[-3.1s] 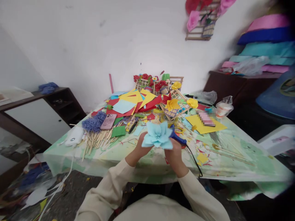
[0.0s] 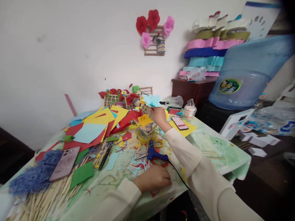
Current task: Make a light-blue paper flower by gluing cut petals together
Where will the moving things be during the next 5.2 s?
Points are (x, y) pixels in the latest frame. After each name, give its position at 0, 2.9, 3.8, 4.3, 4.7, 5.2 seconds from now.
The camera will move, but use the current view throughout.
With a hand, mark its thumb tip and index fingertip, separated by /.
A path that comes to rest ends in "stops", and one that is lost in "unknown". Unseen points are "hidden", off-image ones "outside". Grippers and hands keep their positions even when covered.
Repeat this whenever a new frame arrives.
light-blue paper flower: (151, 101) (152, 115) stops
left hand: (170, 185)/(167, 185) (166, 184)/(165, 184) (127, 149)/(126, 148) (131, 149)/(132, 150) (132, 149)/(131, 156) (131, 148)/(133, 152)
right hand: (152, 109)/(151, 110) (153, 125)/(153, 118) (131, 150)/(128, 151) (132, 149)/(133, 150) (133, 153)/(133, 152) (132, 152)/(132, 148)

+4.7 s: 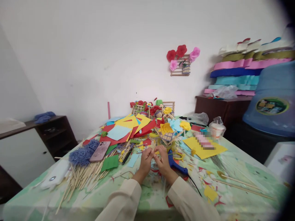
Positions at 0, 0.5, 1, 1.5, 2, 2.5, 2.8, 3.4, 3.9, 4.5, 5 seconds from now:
blue hot glue gun: (175, 164) (175, 164) (175, 164) (175, 164) (175, 164) (175, 164) (175, 164) (175, 164) (175, 164) (170, 168) (170, 168)
thin green wire stem: (153, 150) (152, 152) (150, 152) (152, 151) (159, 159) (164, 157) (172, 153) (169, 157) (165, 159) (140, 179) (140, 179)
left hand: (154, 151)/(151, 158) (153, 150)/(153, 155) (145, 147)/(145, 151) (150, 151)/(149, 158) (157, 160)/(160, 160) (157, 159)/(160, 159) (159, 161)/(162, 160) (159, 160)/(161, 161) (159, 165)/(162, 167) (133, 161)/(130, 161) (135, 161)/(132, 159)
right hand: (154, 154)/(154, 154) (153, 153)/(153, 151) (153, 155)/(150, 157) (154, 154)/(152, 156) (168, 140)/(169, 131) (176, 142)/(177, 133) (184, 157)/(178, 153) (185, 165)/(186, 169) (176, 176)/(175, 180) (177, 180)/(178, 169) (174, 176)/(175, 165)

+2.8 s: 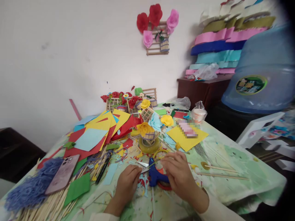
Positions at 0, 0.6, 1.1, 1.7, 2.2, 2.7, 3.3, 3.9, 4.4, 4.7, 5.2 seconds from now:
blue hot glue gun: (156, 175) (156, 175) (156, 175) (153, 178) (154, 176) (161, 167) (178, 159) (174, 166) stops
small light-blue paper piece: (110, 174) (110, 174) (110, 174) (110, 174) (110, 174) (110, 174) (113, 167) (124, 176) (127, 176) (125, 176) (120, 173)
red-handled scissors: (161, 183) (161, 183) (161, 183) (161, 183) (161, 183) (161, 183) (161, 183) (161, 183) (158, 180) (156, 178) (152, 176)
thin green wire stem: (151, 165) (150, 164) (146, 169) (114, 211) stops
left hand: (139, 172)/(143, 170) (140, 171)/(142, 170) (141, 176)/(145, 176) (111, 174)/(107, 175) (113, 173)/(110, 171) (112, 175)/(110, 173) (115, 168)/(115, 158) (126, 179)/(127, 174) (125, 178)/(123, 178) (116, 170)/(126, 173) (120, 169)/(120, 167)
right hand: (167, 167)/(159, 165) (168, 175)/(170, 182) (158, 192)/(158, 197) (162, 188)/(163, 173) (159, 182)/(160, 168) (165, 175)/(167, 164) (181, 166)/(184, 158) (151, 172)/(152, 158) (136, 176)/(132, 177) (133, 187)/(126, 193) (156, 169)/(151, 165)

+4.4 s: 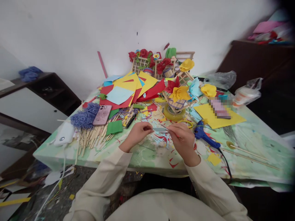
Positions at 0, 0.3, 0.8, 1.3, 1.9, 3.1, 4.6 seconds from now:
small light-blue paper piece: (159, 129) (159, 128) (150, 126) (148, 123) (157, 130) stops
left hand: (155, 130)/(153, 131) (151, 121)/(157, 127) (150, 123)/(148, 122) (147, 123)/(144, 119) (157, 127)/(155, 127) (157, 127)/(154, 124) (159, 127)/(156, 128)
right hand: (169, 130)/(165, 131) (166, 138)/(159, 140) (182, 133)/(177, 129) (180, 133)/(177, 126) (159, 127)/(157, 125) (162, 126)/(160, 125) (159, 127)/(158, 130)

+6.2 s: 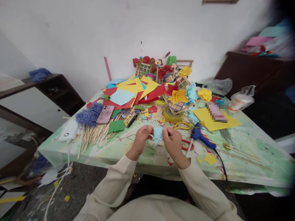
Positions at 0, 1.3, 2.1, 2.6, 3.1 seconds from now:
blue hot glue gun: (200, 135) (198, 133) (190, 141) (183, 145) (207, 141)
small light-blue paper piece: (158, 133) (144, 116) (149, 117) hidden hidden
left hand: (151, 128)/(153, 131) (142, 113)/(140, 118) (148, 114)/(148, 119) (176, 124)/(185, 120) (177, 132)/(180, 136)
right hand: (164, 129)/(168, 139) (203, 140)/(203, 133) (197, 149)/(193, 139) (192, 151)/(186, 141) (212, 150)/(211, 140)

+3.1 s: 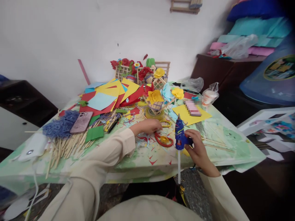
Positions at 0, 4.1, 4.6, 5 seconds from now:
blue hot glue gun: (181, 136) (180, 129) stops
small yellow paper flower: hidden (106, 102) (39, 104) (103, 113)
left hand: (157, 131)/(160, 134) (105, 105)/(106, 104) (62, 108)/(64, 107) (99, 115)/(101, 115)

